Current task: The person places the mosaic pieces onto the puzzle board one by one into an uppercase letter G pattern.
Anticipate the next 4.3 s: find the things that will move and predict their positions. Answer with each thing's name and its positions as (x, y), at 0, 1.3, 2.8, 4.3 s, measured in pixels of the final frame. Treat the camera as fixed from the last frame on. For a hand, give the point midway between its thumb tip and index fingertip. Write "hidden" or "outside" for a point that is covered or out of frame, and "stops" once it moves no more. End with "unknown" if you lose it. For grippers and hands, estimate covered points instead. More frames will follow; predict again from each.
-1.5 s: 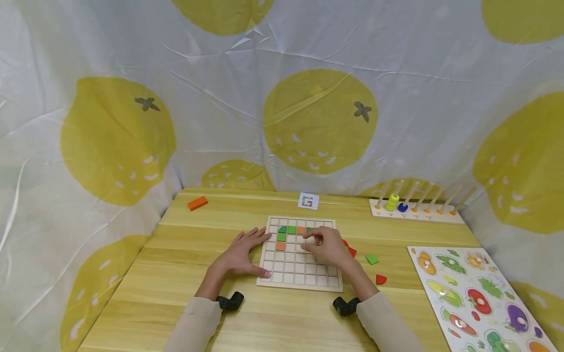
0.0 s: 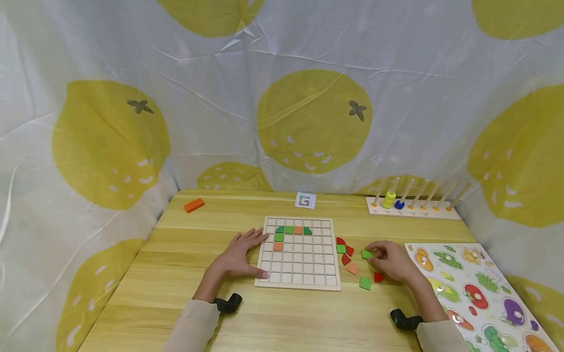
light green square tile: (367, 254) (310, 244) (277, 256) (277, 255)
right hand: (362, 257) (305, 248) (271, 258) (339, 248)

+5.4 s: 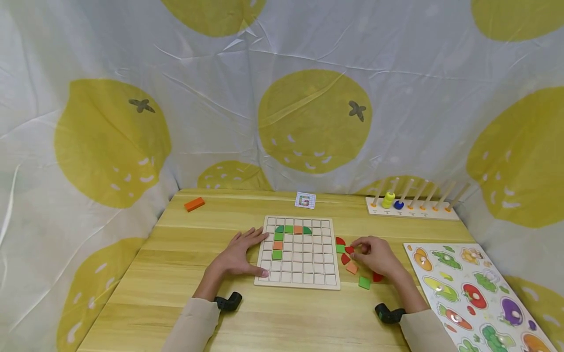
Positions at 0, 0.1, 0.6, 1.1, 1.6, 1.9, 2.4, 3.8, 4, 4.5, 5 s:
red quarter-circle tile: (349, 249) (349, 249) (330, 245) (299, 250) (282, 260) (277, 263) stops
light green square tile: (340, 248) (340, 248) (340, 248) (340, 248) (340, 248) (340, 248) (340, 248) (339, 248) (343, 247) (349, 247) (353, 247)
right hand: (346, 252) (346, 252) (326, 250) (296, 255) (277, 264) (273, 267) (271, 267) (333, 250) (336, 249) (344, 250) (349, 250)

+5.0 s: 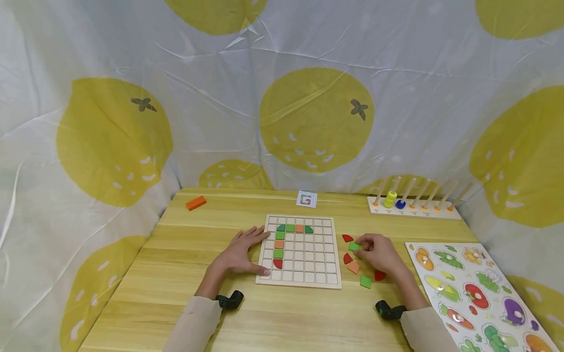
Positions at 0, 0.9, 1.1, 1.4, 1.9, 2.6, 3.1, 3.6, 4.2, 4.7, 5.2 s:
light green square tile: (354, 246) (319, 251) (309, 254) (296, 260) (288, 264) stops
orange square tile: (353, 266) (353, 266) (353, 266) (353, 266) (353, 266) (353, 266) (353, 266) (353, 266) (354, 265) (346, 256) (325, 255)
right hand: (350, 249) (315, 255) (305, 258) (291, 265) (283, 267) (294, 261) (326, 255) (344, 260) (351, 269) (341, 258) (320, 259)

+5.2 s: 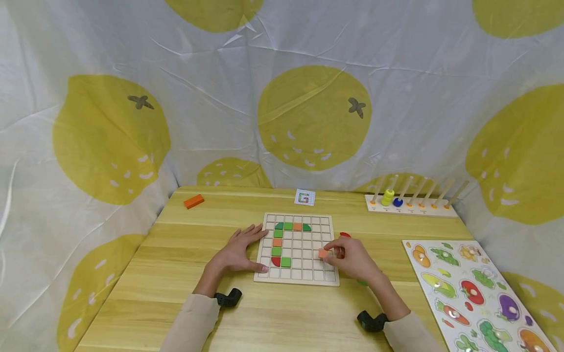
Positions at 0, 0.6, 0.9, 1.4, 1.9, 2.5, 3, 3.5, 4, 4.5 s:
orange square tile: (323, 253) (301, 261) stops
red quarter-circle tile: (376, 273) (376, 273) (376, 273) (376, 273) hidden hidden (378, 271) (365, 257) (334, 253) (313, 259)
right hand: (318, 257) (297, 265) (292, 265) (300, 261) (343, 256) (366, 267) (369, 274) (356, 259) (326, 257) (306, 263)

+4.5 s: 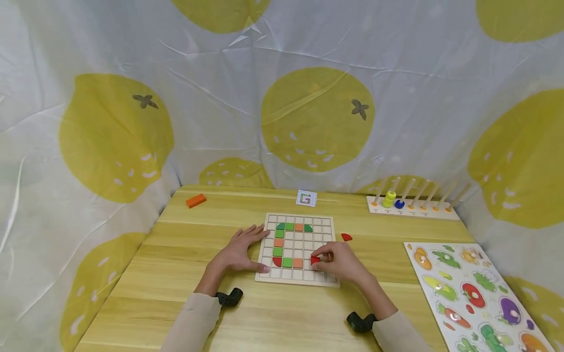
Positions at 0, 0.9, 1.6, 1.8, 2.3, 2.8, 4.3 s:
light green square tile: (365, 280) (365, 280) (365, 280) (364, 280) (364, 276) (344, 260) (309, 253)
right hand: (307, 264) (303, 265) (350, 269) (354, 275) (359, 279) (340, 263) (303, 256)

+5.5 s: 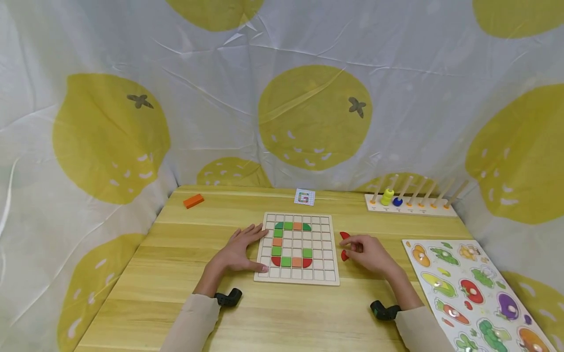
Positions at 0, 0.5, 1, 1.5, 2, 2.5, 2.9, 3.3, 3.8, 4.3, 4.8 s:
red quarter-circle tile: (345, 256) (342, 257) (343, 260) (340, 249) (325, 242) (312, 243) (308, 244) stops
right hand: (339, 250) (340, 257) (340, 264) (337, 253) (321, 246) (307, 247) (302, 248) (301, 246) (302, 246) (324, 237) (338, 236)

